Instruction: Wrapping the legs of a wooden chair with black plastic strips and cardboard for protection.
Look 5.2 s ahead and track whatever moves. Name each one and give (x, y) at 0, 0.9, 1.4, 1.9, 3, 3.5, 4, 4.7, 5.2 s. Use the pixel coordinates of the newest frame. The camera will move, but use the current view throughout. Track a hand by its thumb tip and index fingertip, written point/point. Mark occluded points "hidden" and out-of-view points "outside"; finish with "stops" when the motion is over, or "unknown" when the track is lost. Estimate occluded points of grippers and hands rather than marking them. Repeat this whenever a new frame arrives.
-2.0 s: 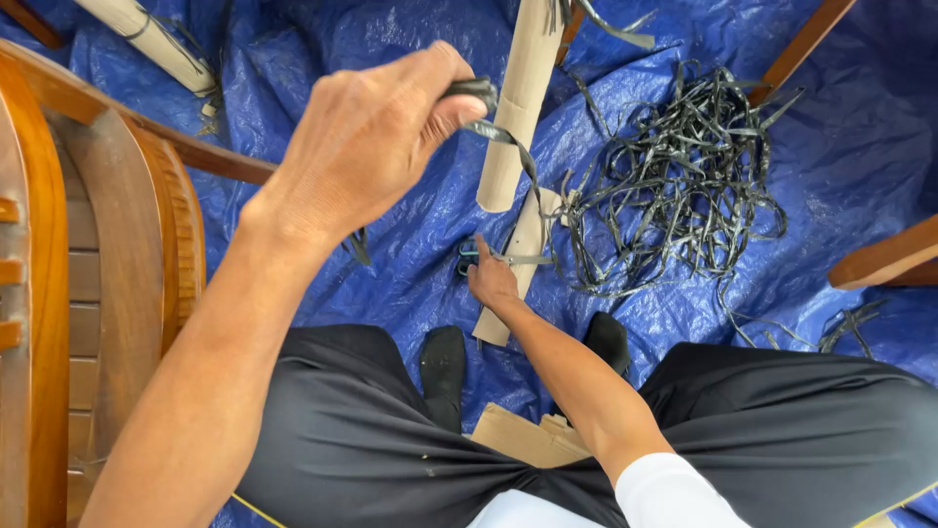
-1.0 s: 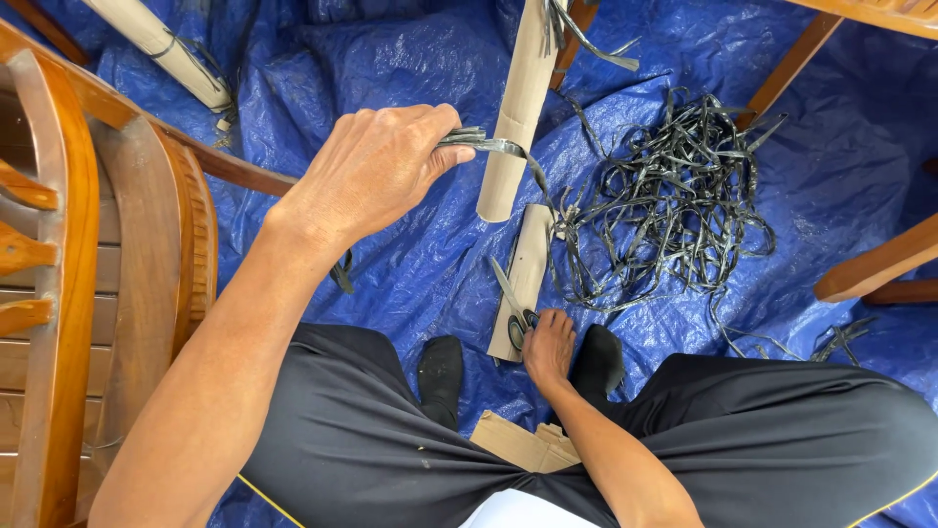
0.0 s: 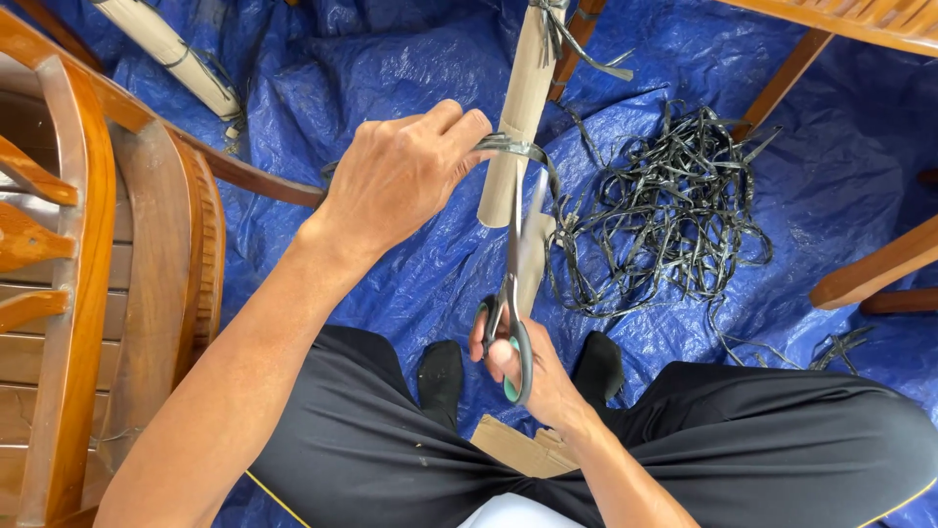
scissors with black and teal handles: (511, 286) (519, 250) (526, 278) (533, 286) (501, 318) (515, 327) stops
bundle of cut black plastic strips: (484, 144) (497, 174) (485, 206) (495, 216) (315, 138) (271, 112) (240, 95) (468, 105) (462, 102)
left hand: (486, 156)/(474, 137) (498, 183)/(499, 159) (527, 221)/(558, 205) (526, 225)/(512, 252) (244, 16)/(270, 44) unknown
right hand: (501, 352)/(480, 345) (526, 306)/(480, 323) (554, 357)/(486, 366) (564, 367)/(494, 376) (502, 327)/(515, 318) (631, 246)/(624, 243) (936, 102)/(924, 88) (475, 148)/(487, 120) (495, 137)/(493, 149)

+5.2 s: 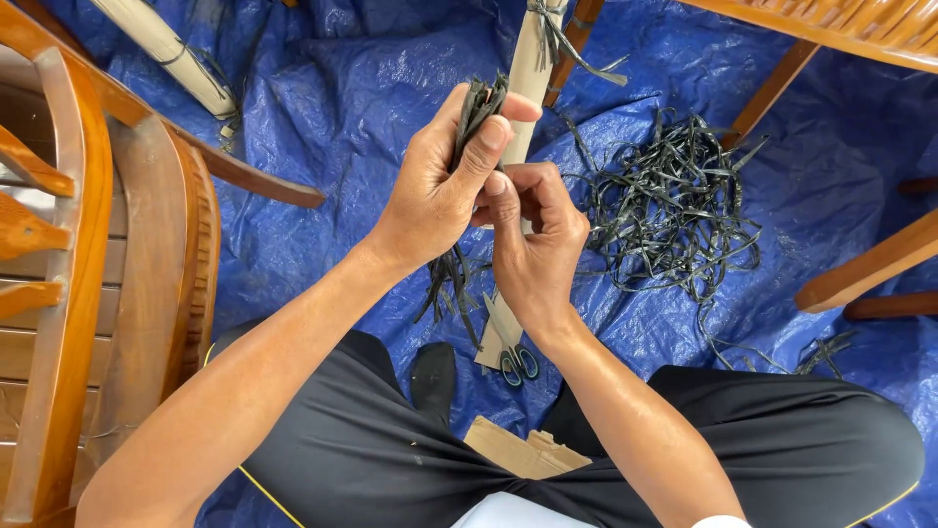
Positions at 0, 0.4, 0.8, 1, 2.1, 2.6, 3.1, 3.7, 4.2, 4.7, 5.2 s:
scissors with black and teal handles: (507, 345) (507, 345) (507, 345) (507, 345) (507, 345) (507, 345) (507, 345) (498, 329) (504, 336) (473, 331) (499, 293)
bundle of cut black plastic strips: (466, 147) (468, 137) (465, 145) (461, 145) (464, 205) (414, 157) (448, 174) (460, 131) (441, 140) (425, 146) (444, 144)
left hand: (497, 126)/(525, 123) (488, 117)/(497, 153) (480, 113)/(493, 164) (474, 112)/(491, 162) (437, 66)/(456, 135) (277, 17)/(283, 57) (483, 155)/(445, 67) (476, 143)/(443, 138) (471, 157)/(440, 144) (471, 158)/(442, 162) (479, 144)/(443, 165)
right hand: (495, 177)/(493, 186) (489, 177)/(486, 177) (497, 179)/(495, 171) (493, 177)/(477, 171) (463, 220)/(445, 238) (532, 222)/(527, 265) (501, 190)/(509, 205) (510, 343)/(517, 334) (510, 379)/(523, 355) (476, 371)/(471, 361) (503, 354)/(475, 348)

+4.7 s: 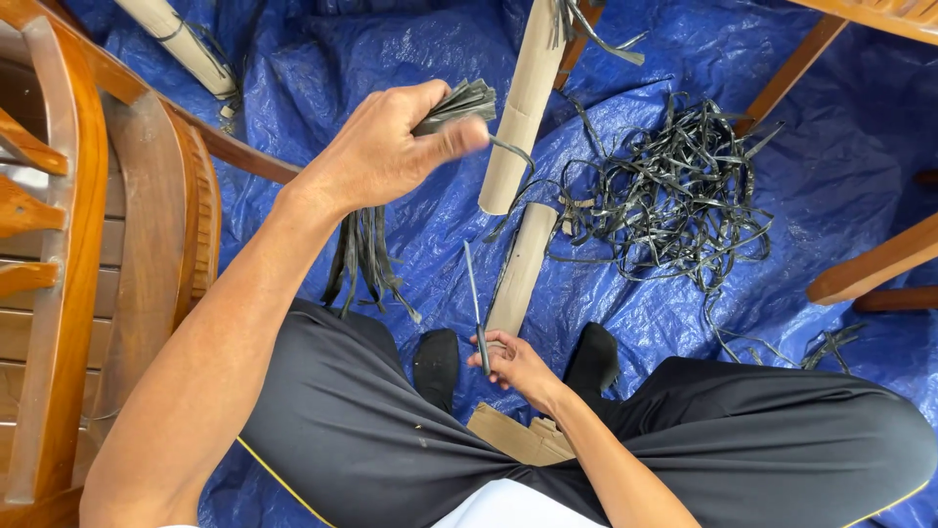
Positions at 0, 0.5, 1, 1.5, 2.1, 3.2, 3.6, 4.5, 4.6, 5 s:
scissors with black and teal handles: (478, 315) (504, 269) (510, 244) (520, 270) (523, 261) (525, 283) (528, 305) (512, 348) stops
bundle of cut black plastic strips: (432, 120) (452, 119) (468, 141) (438, 223) (441, 232) (429, 209) (401, 169) (437, 174) (439, 182) (449, 190)
left hand: (480, 132)/(449, 138) (488, 118)/(450, 141) (506, 148)/(495, 150) (511, 162)/(548, 171) (515, 171)/(534, 196) (488, 117)/(493, 159) (396, 46)/(428, 80) (495, 105)/(488, 110) (508, 119)/(505, 112) (515, 121)/(525, 133)
right hand: (481, 356)/(475, 345) (510, 334)/(481, 330) (513, 312)/(482, 320) (536, 365)/(484, 356) (567, 350)/(462, 340) (502, 342)/(487, 327) (521, 331)/(541, 331) (487, 155)/(483, 168) (491, 155)/(482, 171) (506, 157)/(492, 157)

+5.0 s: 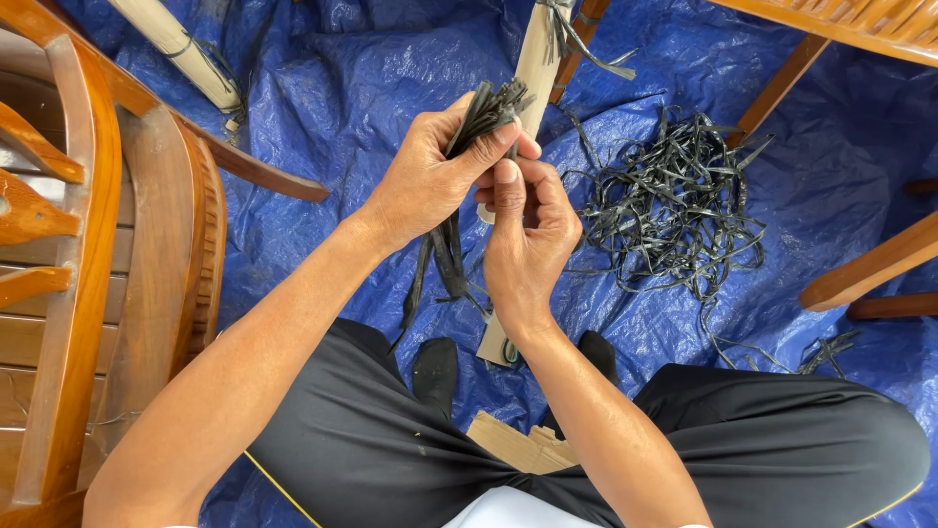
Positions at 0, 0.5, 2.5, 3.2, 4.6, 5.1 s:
scissors with black and teal handles: (510, 351) (510, 351) (510, 351) (526, 329) (515, 298) (529, 259)
bundle of cut black plastic strips: (451, 198) (461, 202) (505, 157) (394, 185) (471, 119) (461, 165)
right hand: (506, 167)/(492, 167) (507, 173)/(496, 173) (542, 154)/(563, 173) (520, 360)/(535, 350) (495, 346)/(488, 336) (506, 302)/(511, 305)

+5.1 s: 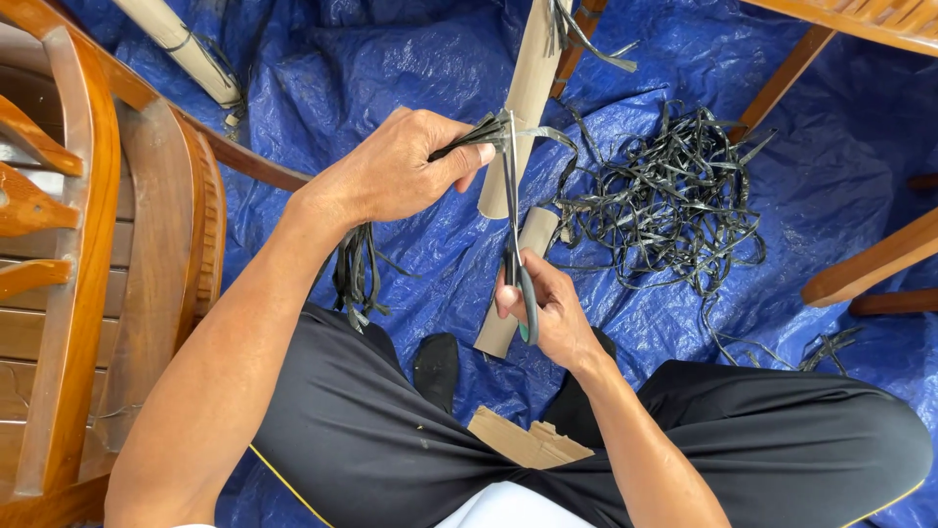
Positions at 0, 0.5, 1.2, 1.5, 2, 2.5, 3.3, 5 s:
scissors with black and teal handles: (516, 242) (513, 244) (519, 238) (521, 231) (531, 229) (528, 310) (556, 270) (556, 270)
bundle of cut black plastic strips: (447, 150) (372, 226) (418, 222) (425, 218) (430, 212) (425, 155) (520, 133) (859, 255)
tangled pile of black plastic strips: (671, 198) (671, 198) (671, 198) (671, 198) (671, 198) (671, 198) (685, 185) hidden
left hand: (484, 148)/(457, 180) (492, 180)/(441, 217) (491, 177)/(540, 153) (487, 174)/(496, 189) (492, 159)/(456, 191) (427, 92)/(421, 148) (529, 136)/(520, 154) (924, 264)/(859, 283)
right hand: (496, 288)/(503, 292) (523, 304)/(504, 305) (552, 311)/(499, 315) (547, 308)/(495, 307) (524, 286)/(502, 296) (528, 333)/(539, 330) (656, 197)/(711, 177) unknown

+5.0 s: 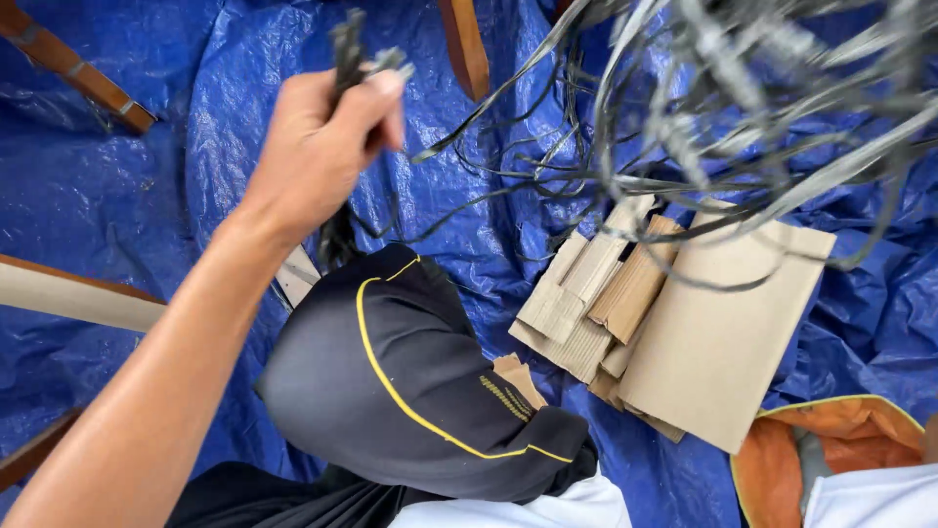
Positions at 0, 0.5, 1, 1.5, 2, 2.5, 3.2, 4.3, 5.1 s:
bundle of cut black plastic strips: (344, 132) (435, 82) (298, 182) (158, 303) (50, 337) (80, 313) (224, 360) (235, 399) (235, 399)
tangled pile of black plastic strips: hidden hidden (734, 33) (606, 107) stops
single black plastic strip: hidden hidden hidden hidden hidden outside (113, 261) (88, 285) (70, 314)
left hand: (386, 78)/(386, 142) (490, 25)/(498, 31) (294, 78)/(317, 152) (36, 137)/(92, 208) outside outside/(28, 262) (83, 315)/(138, 309) (80, 323)/(64, 298) (37, 316)/(3, 293)

